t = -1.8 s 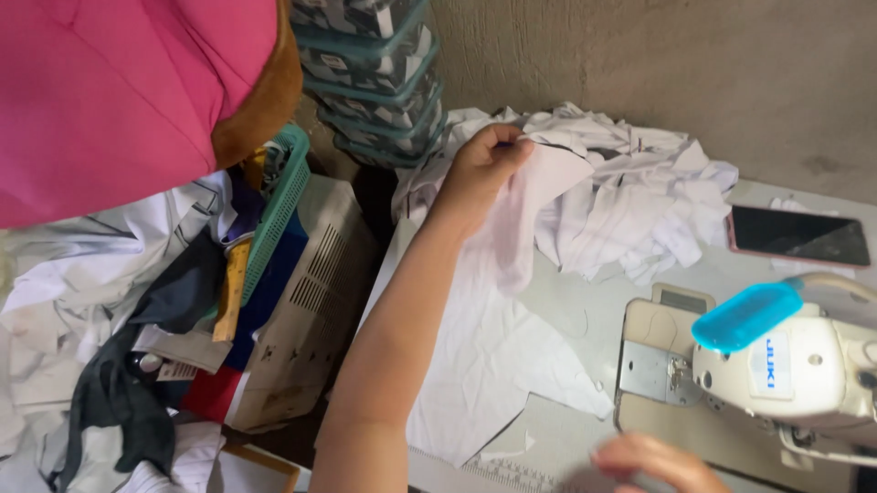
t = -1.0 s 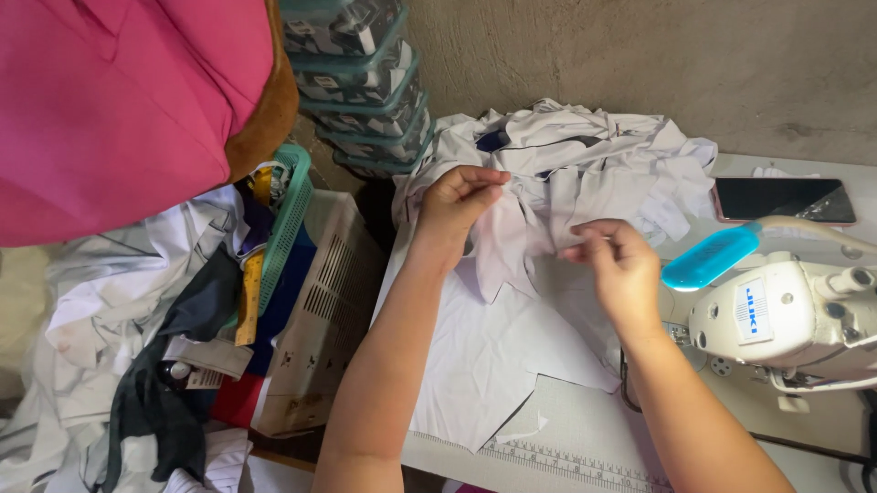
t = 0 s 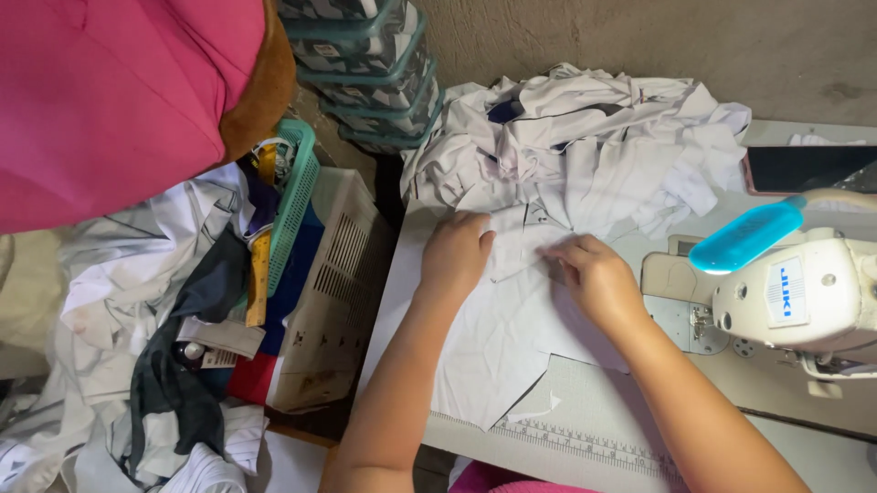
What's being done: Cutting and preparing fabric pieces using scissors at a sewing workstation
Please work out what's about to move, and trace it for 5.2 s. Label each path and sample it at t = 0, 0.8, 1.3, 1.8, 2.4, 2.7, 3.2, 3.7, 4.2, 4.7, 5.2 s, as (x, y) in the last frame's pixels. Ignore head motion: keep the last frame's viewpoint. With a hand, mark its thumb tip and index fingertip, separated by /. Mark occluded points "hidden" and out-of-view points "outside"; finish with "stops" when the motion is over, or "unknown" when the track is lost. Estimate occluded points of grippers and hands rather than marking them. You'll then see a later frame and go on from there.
white fabric piece with striped trim: (521, 253) (488, 227) (487, 333) (473, 330) (499, 340) (495, 342) (495, 351) (497, 347) (496, 352) (508, 343) (523, 329)
plain white fabric piece: (496, 342) (496, 342) (496, 342) (496, 342) (496, 342) (496, 342) (496, 342) (496, 342) (496, 342) (533, 367) (551, 348)
left hand: (493, 235)/(487, 221) (465, 206)/(466, 196) (432, 411)/(450, 402) (407, 450)/(414, 440) (416, 471)/(432, 466) (446, 458)/(462, 415) (470, 278)/(458, 270) (463, 272)/(456, 269) (467, 264)/(465, 264) (491, 345)/(470, 310) (483, 374)/(468, 370)
right hand: (559, 262)/(546, 253) (526, 239)/(526, 210) (587, 387)/(579, 397) (526, 293)/(519, 267) (598, 349)/(612, 361) (582, 360)/(589, 351) (527, 327)/(535, 317) (547, 313)/(550, 286) (469, 252)/(464, 243) (520, 257)/(517, 253) (562, 243)/(561, 234)

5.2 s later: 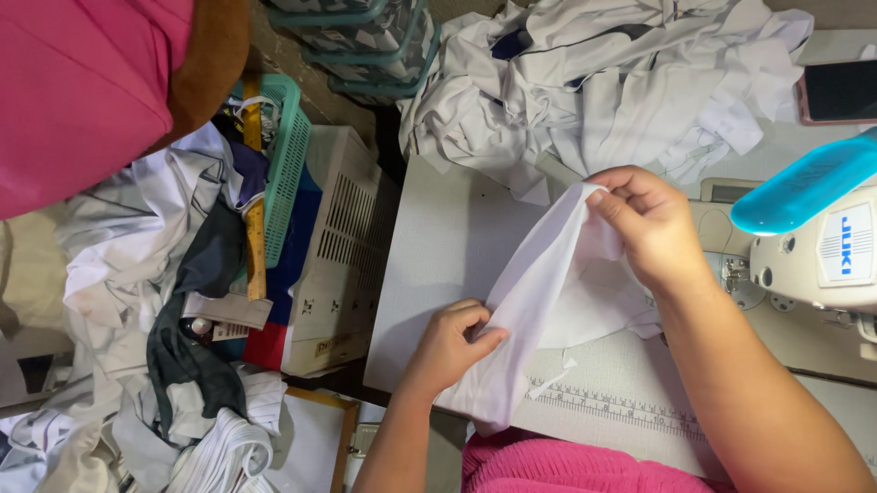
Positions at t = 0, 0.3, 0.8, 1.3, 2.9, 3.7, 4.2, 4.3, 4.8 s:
white fabric piece with striped trim: (545, 288) (542, 275) (462, 179) (521, 332) (543, 257) (525, 257) (525, 257) (525, 257) (514, 264)
plain white fabric piece: (575, 308) (576, 300) (472, 204) (521, 344) (551, 338) (555, 345) (555, 345) hidden hidden
black-handled tailor's scissors: hidden hidden hidden hidden outside outside outside (784, 479) (660, 404)
left hand: (503, 335)/(488, 331) (470, 329)/(465, 320) (321, 204)/(326, 199) (371, 332)/(386, 323) (513, 227)/(509, 191) (598, 286)/(599, 230) (617, 323)/(608, 304) (621, 330)/(613, 304) (611, 306)/(603, 310)
right hand: (589, 192)/(588, 183) (612, 188)/(613, 177) (584, 114)/(580, 105) (675, 319)/(659, 321) (608, 316)/(622, 261) outside outside outside outside/(702, 481)

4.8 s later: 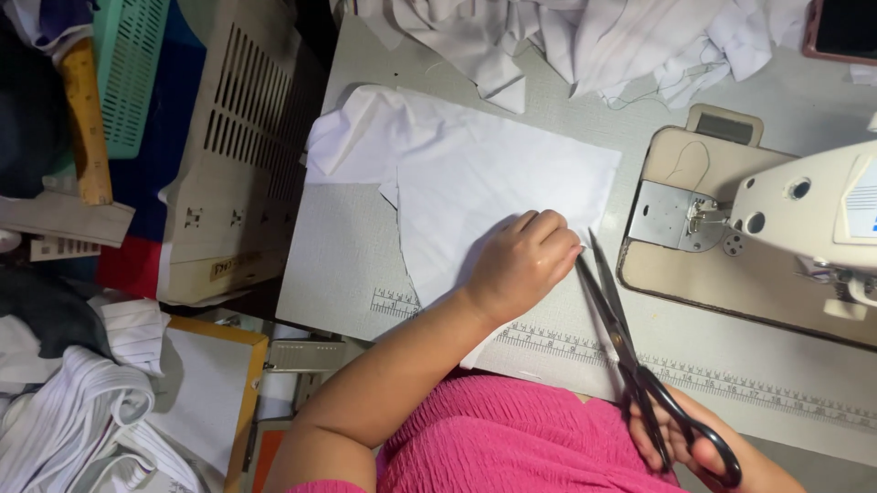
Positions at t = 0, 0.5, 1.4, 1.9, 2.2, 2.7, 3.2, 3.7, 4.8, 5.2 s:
white fabric piece with striped trim: (473, 185) (466, 187) (477, 192) (472, 191) (469, 192) (468, 194) (467, 196) (461, 196) (452, 198) (450, 197)
plain white fabric piece: hidden hidden (481, 291) (479, 290) (475, 289) (473, 293) (465, 300) (448, 300) (432, 305) (427, 305)
black-handled tailor's scissors: (630, 363) (596, 325) (615, 327) (605, 306) (601, 293) (607, 313) (604, 310) (600, 292) (597, 298) (593, 293)
left hand: (576, 244)/(568, 248) (573, 246)/(561, 257) (511, 219)/(470, 148) (509, 221)/(469, 151) (508, 221)/(467, 150) (502, 229)/(469, 155) (497, 238)/(468, 160) (493, 240)/(466, 161) (492, 237)/(449, 164) (494, 237)/(450, 162)
right hand: (709, 446)/(631, 419) (635, 389)/(598, 373) (652, 404)/(630, 402) (633, 373)/(619, 370) (632, 361)/(616, 360) (639, 392)/(629, 385) (643, 387)/(630, 384) (638, 361)/(631, 356) (627, 372)/(629, 359) (620, 370)/(626, 353)

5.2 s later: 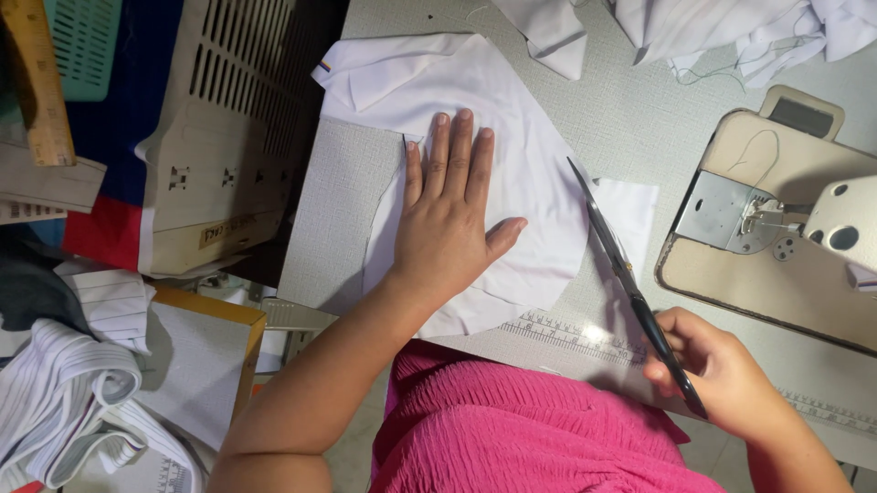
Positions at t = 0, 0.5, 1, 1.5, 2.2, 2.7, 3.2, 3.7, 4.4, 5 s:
white fabric piece with striped trim: (482, 173) (483, 174) (478, 178) (472, 177) (472, 178) (472, 186) (470, 188) (468, 189) (472, 182) (474, 183)
plain white fabric piece: (466, 312) (455, 311) (437, 306) (434, 308) (433, 307) (408, 305) (381, 282) (378, 283) (354, 238) (353, 228)
black-handled tailor's scissors: (634, 293) (635, 301) (629, 296) (626, 292) (626, 285) (630, 314) (618, 316) (610, 304) (631, 332) (633, 346)
left hand: (526, 221)/(487, 132) (519, 227)/(492, 132) (510, 232)/(498, 134) (507, 233)/(496, 135) (509, 234)/(498, 135) (491, 256)/(516, 165) (538, 253)/(512, 165) (538, 256)/(509, 164) (514, 278)/(538, 186) (529, 245)/(537, 154)
right hand: (643, 369)/(649, 351) (647, 378)/(655, 365) (644, 370)/(646, 356) (638, 361)/(641, 350) (639, 358)/(640, 345) (644, 387)/(649, 373) (634, 387)/(635, 372) (622, 374)/(626, 363) (650, 407)/(652, 390) (666, 425)/(652, 402)

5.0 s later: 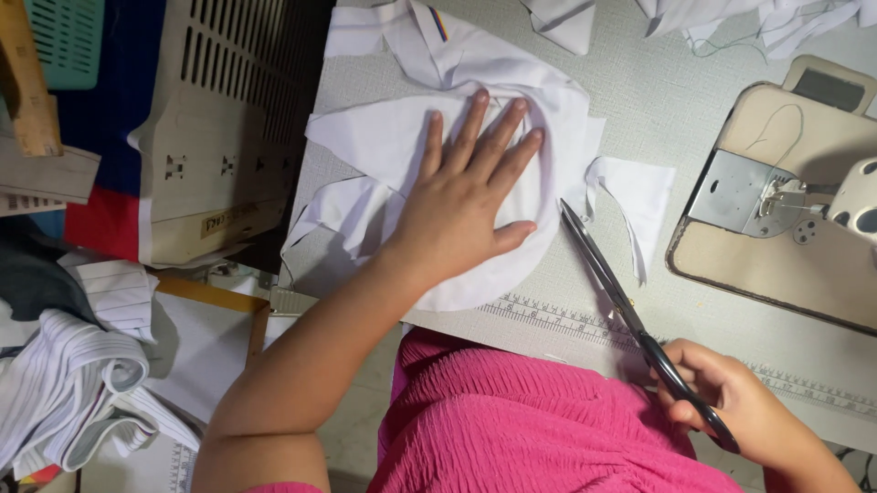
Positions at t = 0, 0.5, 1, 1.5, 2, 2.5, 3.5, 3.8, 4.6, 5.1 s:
plain white fabric piece: (349, 212) (348, 205) (354, 206) (354, 206) (352, 219) (352, 221) (352, 183) (350, 182) (354, 176) (367, 153)
black-handled tailor's scissors: (640, 331) (626, 311) (626, 314) (619, 308) (608, 294) (620, 297) (616, 306) (613, 305) (622, 308) (627, 327)
left hand: (532, 228)/(539, 132) (527, 210)/(533, 133) (547, 204)/(531, 204) (542, 208)/(532, 146) (540, 214)/(507, 133) (535, 227)/(506, 140) (513, 253)/(529, 161) (512, 253)/(527, 160) (508, 257)/(525, 159) (512, 243)/(506, 173)
right hand: (673, 412)/(659, 388) (654, 386)/(644, 367) (644, 389)/(641, 370) (635, 382)/(636, 364) (619, 368)/(617, 348) (634, 372)/(639, 358) (630, 380)/(635, 367) (626, 376)/(629, 365) (639, 383)/(639, 362) (643, 405)/(647, 382)

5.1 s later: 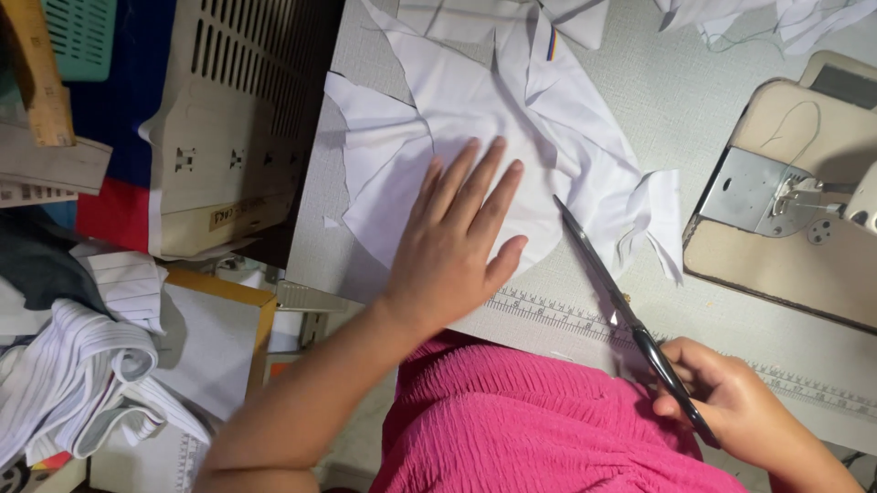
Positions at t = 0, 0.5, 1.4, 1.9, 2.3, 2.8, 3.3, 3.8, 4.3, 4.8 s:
white fabric piece with striped trim: (493, 164) (487, 166) (487, 168) (479, 172) (476, 173) (477, 172) (476, 173) (473, 177) (470, 177) (463, 179)
plain white fabric piece: (381, 144) (384, 136) (386, 137) (397, 112) (399, 106) (401, 105) hidden hidden hidden hidden
black-handled tailor's scissors: (637, 326) (637, 321) (634, 314) (627, 314) (625, 308) (622, 308) (627, 319) (613, 305) (605, 293) (622, 305)
left hand: (524, 238)/(521, 166) (525, 238)/(483, 158) (523, 244)/(496, 161) (512, 256)/(508, 168) (508, 257)/(509, 170) (504, 256)/(510, 170) (497, 243)/(491, 175) (503, 245)/(448, 165) (504, 247)/(448, 165) (481, 264)/(457, 169)
right hand: (652, 405)/(656, 382) (652, 399)/(655, 376) (649, 391)/(653, 376) (643, 391)/(647, 373) (643, 388)/(649, 369) (641, 385)/(646, 370) (642, 397)/(644, 373) (632, 383)/(635, 358) (623, 364)/(629, 349) (643, 382)/(650, 362)

